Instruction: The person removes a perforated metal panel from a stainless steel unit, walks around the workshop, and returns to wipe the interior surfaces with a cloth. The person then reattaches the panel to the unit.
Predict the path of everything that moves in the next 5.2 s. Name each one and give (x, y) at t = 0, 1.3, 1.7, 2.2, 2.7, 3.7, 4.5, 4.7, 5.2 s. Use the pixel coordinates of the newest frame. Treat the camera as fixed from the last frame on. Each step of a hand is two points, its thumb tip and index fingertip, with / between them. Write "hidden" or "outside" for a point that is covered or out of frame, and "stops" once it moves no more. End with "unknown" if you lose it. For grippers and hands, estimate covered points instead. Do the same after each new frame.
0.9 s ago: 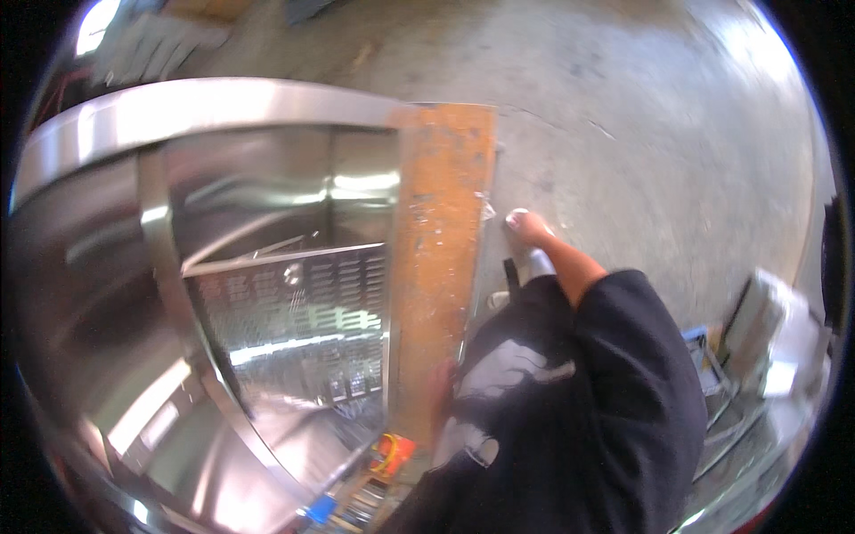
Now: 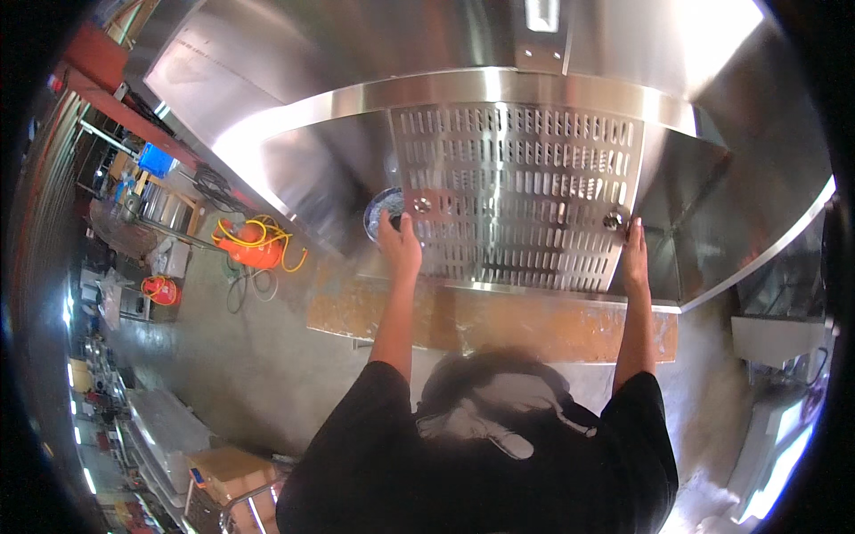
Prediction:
perforated steel panel: (514, 198) (448, 192) (438, 188) (432, 200) stops
left hand: (411, 218)/(389, 209) (349, 192)/(346, 194) (347, 198)/(335, 195) (408, 300)/(402, 295) (428, 332)/(389, 321) (439, 346)/(387, 322) (442, 344)/(390, 321) (443, 339)/(392, 319) (380, 386)/(361, 375)
right hand: (638, 227)/(627, 224) (556, 199)/(562, 202) (529, 205)/(560, 197) (543, 232)/(564, 222) (517, 321)/(521, 324) (513, 320)/(520, 322) (514, 317)/(523, 321) (516, 317)/(525, 320) (413, 359)/(410, 368)

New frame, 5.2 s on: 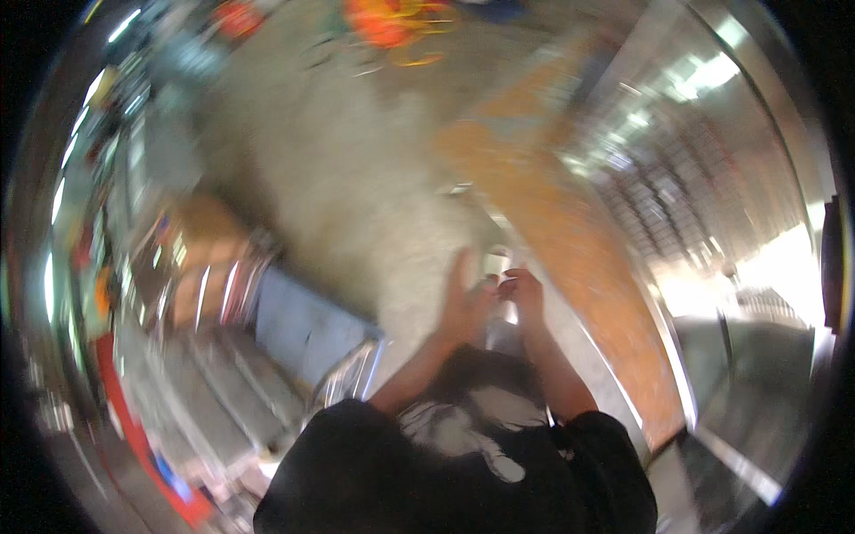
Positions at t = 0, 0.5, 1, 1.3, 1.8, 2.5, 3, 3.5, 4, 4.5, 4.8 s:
perforated steel panel: hidden (153, 270) (153, 270) (153, 270) (153, 270) (153, 270) (156, 273) (129, 271) (118, 219) (117, 204) (110, 209)
left hand: (490, 286)/(471, 252) (356, 275)/(343, 259) (281, 243)/(284, 242) (243, 254)/(252, 259) (206, 223)/(208, 222) (161, 293)/(173, 293) (167, 296)/(178, 300) (118, 304)/(125, 308) (175, 298)/(179, 305) (165, 311)/(172, 312) (173, 306)/(175, 309)
right hand: (524, 271)/(508, 274) (374, 233)/(355, 239) (268, 215)/(265, 233) (233, 179)/(238, 191) (190, 158)/(196, 167) (149, 213)/(158, 215) (151, 239)/(162, 237) (116, 229)/(125, 233) (119, 181)/(126, 185) (129, 164)/(136, 172) (128, 191)/(136, 195)

